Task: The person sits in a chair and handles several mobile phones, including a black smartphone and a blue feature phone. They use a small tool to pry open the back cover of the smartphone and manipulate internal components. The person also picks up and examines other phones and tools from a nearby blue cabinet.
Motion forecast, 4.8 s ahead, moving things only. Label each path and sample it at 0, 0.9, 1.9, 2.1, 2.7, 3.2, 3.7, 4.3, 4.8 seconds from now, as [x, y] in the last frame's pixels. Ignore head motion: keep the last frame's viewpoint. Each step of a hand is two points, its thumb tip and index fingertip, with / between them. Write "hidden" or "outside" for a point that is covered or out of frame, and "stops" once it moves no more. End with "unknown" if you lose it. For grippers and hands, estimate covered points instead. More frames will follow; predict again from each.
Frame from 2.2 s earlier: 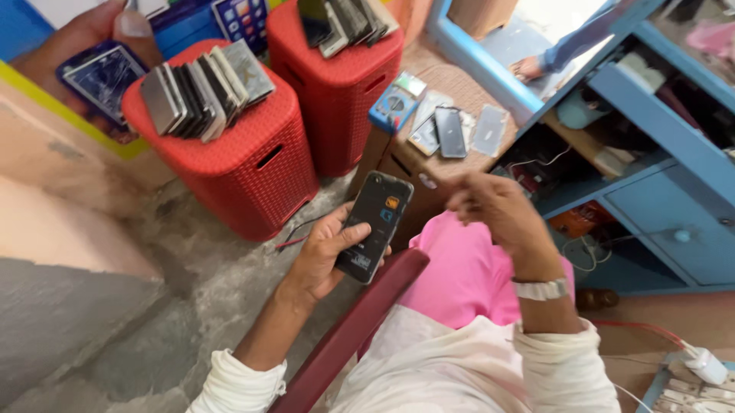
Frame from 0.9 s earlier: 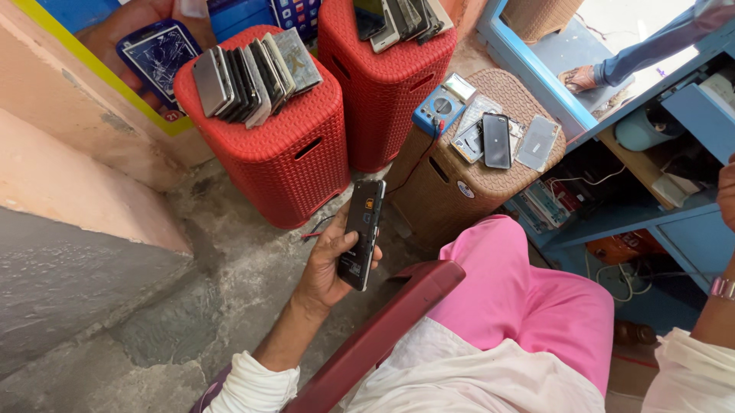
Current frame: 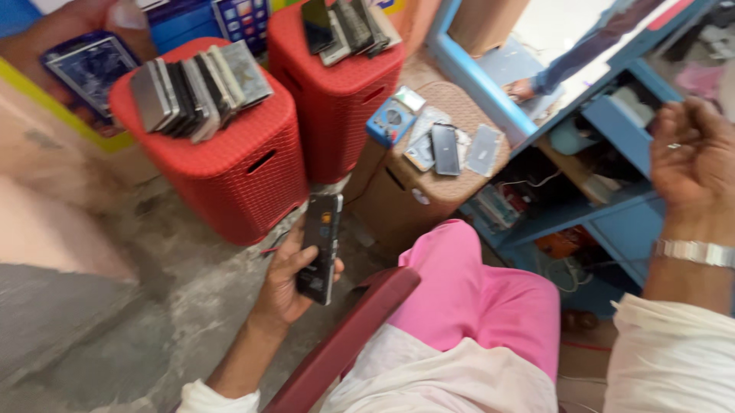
black smartphone: [319, 248] [321, 255] [327, 241] [331, 244] [329, 244] [330, 246] [328, 251] [345, 251] [351, 264]
left hand: [313, 250]/[316, 210] [319, 256]/[319, 220] [327, 243]/[321, 208] [330, 244]/[324, 210] [329, 245]/[322, 208] [330, 247]/[323, 208] [329, 251]/[321, 213] [344, 252]/[336, 214] [353, 262]/[345, 224]
right hand: [696, 108]/[680, 109] outside [594, 144]/[591, 134] [550, 154]/[548, 141] [509, 152]/[506, 137] [514, 152]/[505, 142] [533, 145]/[532, 127] [592, 102]/[590, 89] unknown

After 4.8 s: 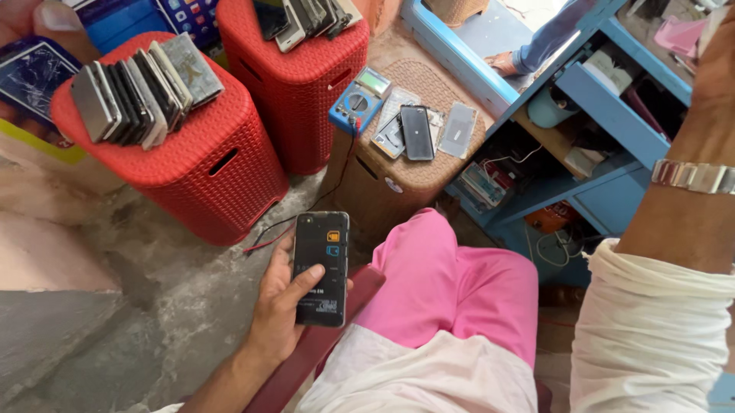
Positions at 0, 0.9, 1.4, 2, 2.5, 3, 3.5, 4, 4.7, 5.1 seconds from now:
black smartphone: [320, 268] [353, 266] [308, 277] [347, 247] [339, 247] [328, 240] [316, 254] [306, 267] [353, 265] [319, 274]
left hand: [321, 267]/[313, 226] [358, 263]/[353, 235] [405, 235]/[401, 225] [526, 157]/[511, 152] [515, 157]/[498, 158] [513, 165]/[495, 159] [478, 194]/[468, 188] [354, 258]/[349, 236] [352, 275]/[340, 239] [318, 284]/[308, 250]

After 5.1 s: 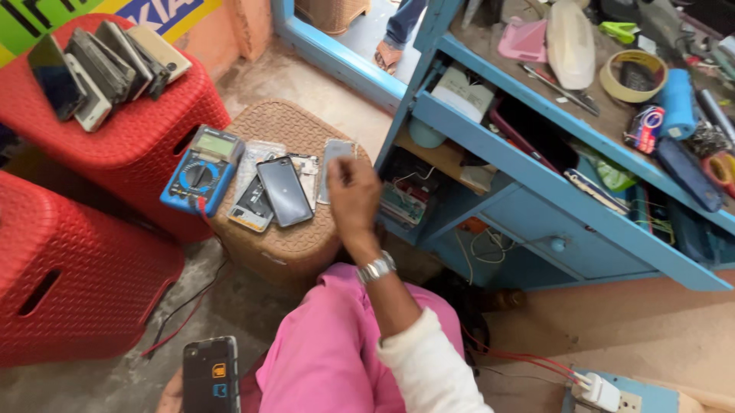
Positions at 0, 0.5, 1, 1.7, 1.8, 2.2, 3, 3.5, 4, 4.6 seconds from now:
black smartphone: [211, 383] [212, 377] [222, 389] [231, 402] [251, 372] [320, 339] [421, 356] [418, 359] [418, 352] [404, 349]
black smartphone back cover: [285, 190] [285, 190] [285, 190] [341, 273] [353, 290] [386, 322] [490, 363] [471, 352] [416, 347] [403, 347]
left hand: [209, 402]/[195, 355] [211, 398]/[202, 345] [216, 409]/[201, 356] [221, 405]/[222, 353] [241, 381]/[240, 334] [320, 342]/[310, 304] [425, 352]/[434, 322] [401, 338]/[432, 322] [405, 349]/[426, 317] [397, 339]/[419, 314]
right hand: [335, 162]/[340, 163] [367, 163]/[368, 177] [305, 198]/[314, 200] [359, 300]/[363, 274] [364, 328]/[370, 294] [392, 363]/[398, 336] [493, 397]/[493, 374] [480, 392]/[490, 364] [394, 391]/[414, 358] [419, 381]/[405, 364]

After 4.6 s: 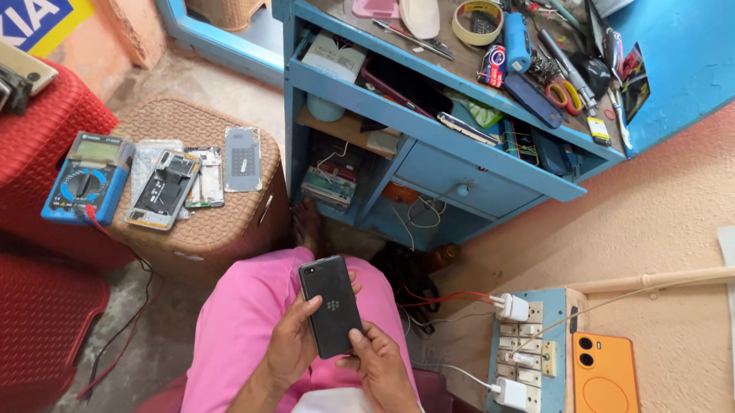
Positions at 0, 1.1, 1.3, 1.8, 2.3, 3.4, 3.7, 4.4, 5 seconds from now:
black smartphone: [332, 306] [465, 5] [451, 9] [434, 7] [434, 20] stops
black smartphone back cover: [332, 306] [465, 4] [451, 7] [434, 7] [434, 19] stops
roll of masking tape: [478, 22] [478, 22] [478, 22] [478, 22] [472, 15] [624, 84] [602, 87] [616, 91] [616, 91]
left hand: [315, 297]/[338, 271] [338, 296]/[344, 275] stops
right hand: [356, 333]/[344, 323] [482, 22]/[472, 35] [468, 20]/[456, 32] [447, 23]/[442, 38] [478, 17]/[485, 9] [632, 88]/[640, 87] [596, 69]/[611, 70] [498, 52]/[526, 55] [522, 118]/[541, 92]

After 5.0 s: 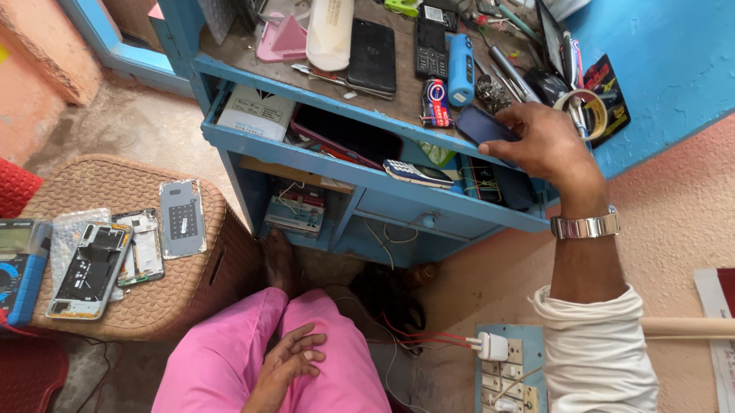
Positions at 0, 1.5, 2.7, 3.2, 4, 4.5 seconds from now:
dark blue feature phone back cover: [488, 131] [433, 181] [391, 155] [387, 170] outside [336, 367]
blue and white feature phone: [418, 174] [418, 174] [396, 160] [388, 168] [281, 347] [305, 346]
left hand: [307, 357]/[313, 327] [315, 354]/[320, 324] [316, 354]/[320, 324] [317, 354]/[321, 325] [257, 342]/[293, 321] [274, 334]/[314, 316]
right hand: [483, 149]/[501, 117] [423, 187]/[439, 165] [392, 171]/[401, 146] [394, 173]/[400, 152] [287, 392]/[266, 383] [357, 379]/[360, 361]

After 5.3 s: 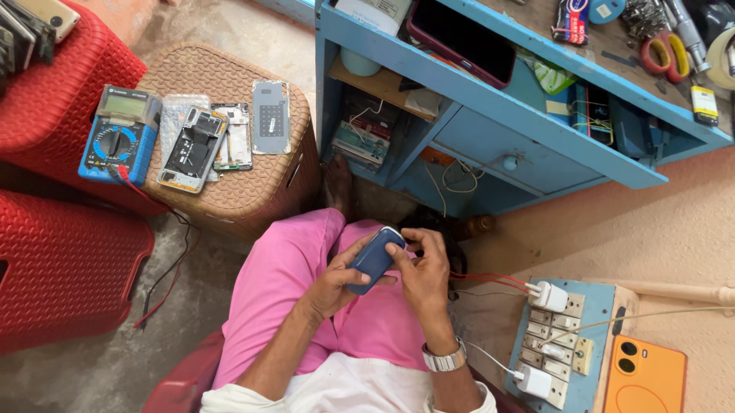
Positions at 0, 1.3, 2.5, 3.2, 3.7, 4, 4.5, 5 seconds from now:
left hand: [365, 278]/[385, 235] [356, 245]/[355, 240] [384, 291]/[378, 254] [360, 257]/[371, 243] [360, 262]/[367, 245] [352, 255]/[361, 233] [330, 237]/[357, 219] [328, 236]/[355, 218]
right hand: [390, 248]/[400, 233] [384, 262]/[387, 243] [397, 270]/[397, 251] [401, 267]/[391, 256] [402, 266]/[389, 260] [398, 277]/[397, 255] [371, 298]/[389, 278] [381, 296]/[394, 274]

